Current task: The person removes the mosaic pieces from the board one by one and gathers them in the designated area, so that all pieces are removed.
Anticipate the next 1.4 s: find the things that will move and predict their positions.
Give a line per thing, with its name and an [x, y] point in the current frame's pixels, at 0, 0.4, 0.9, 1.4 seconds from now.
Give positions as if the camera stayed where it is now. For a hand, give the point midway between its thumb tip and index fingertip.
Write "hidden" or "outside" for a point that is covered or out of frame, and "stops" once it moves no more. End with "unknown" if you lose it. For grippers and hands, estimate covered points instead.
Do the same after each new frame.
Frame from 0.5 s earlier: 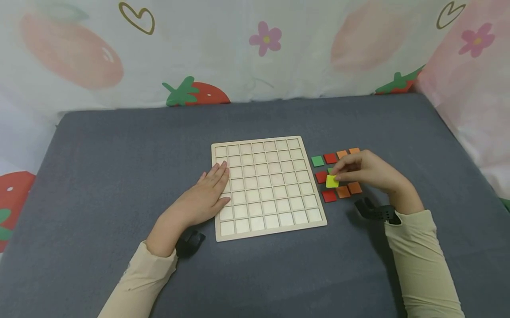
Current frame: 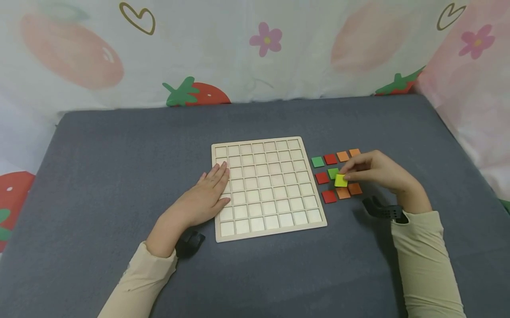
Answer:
yellow square mosaic tile: [341, 180] [349, 181] [362, 182] hidden
right hand: [333, 175] [341, 176] [352, 176] unknown

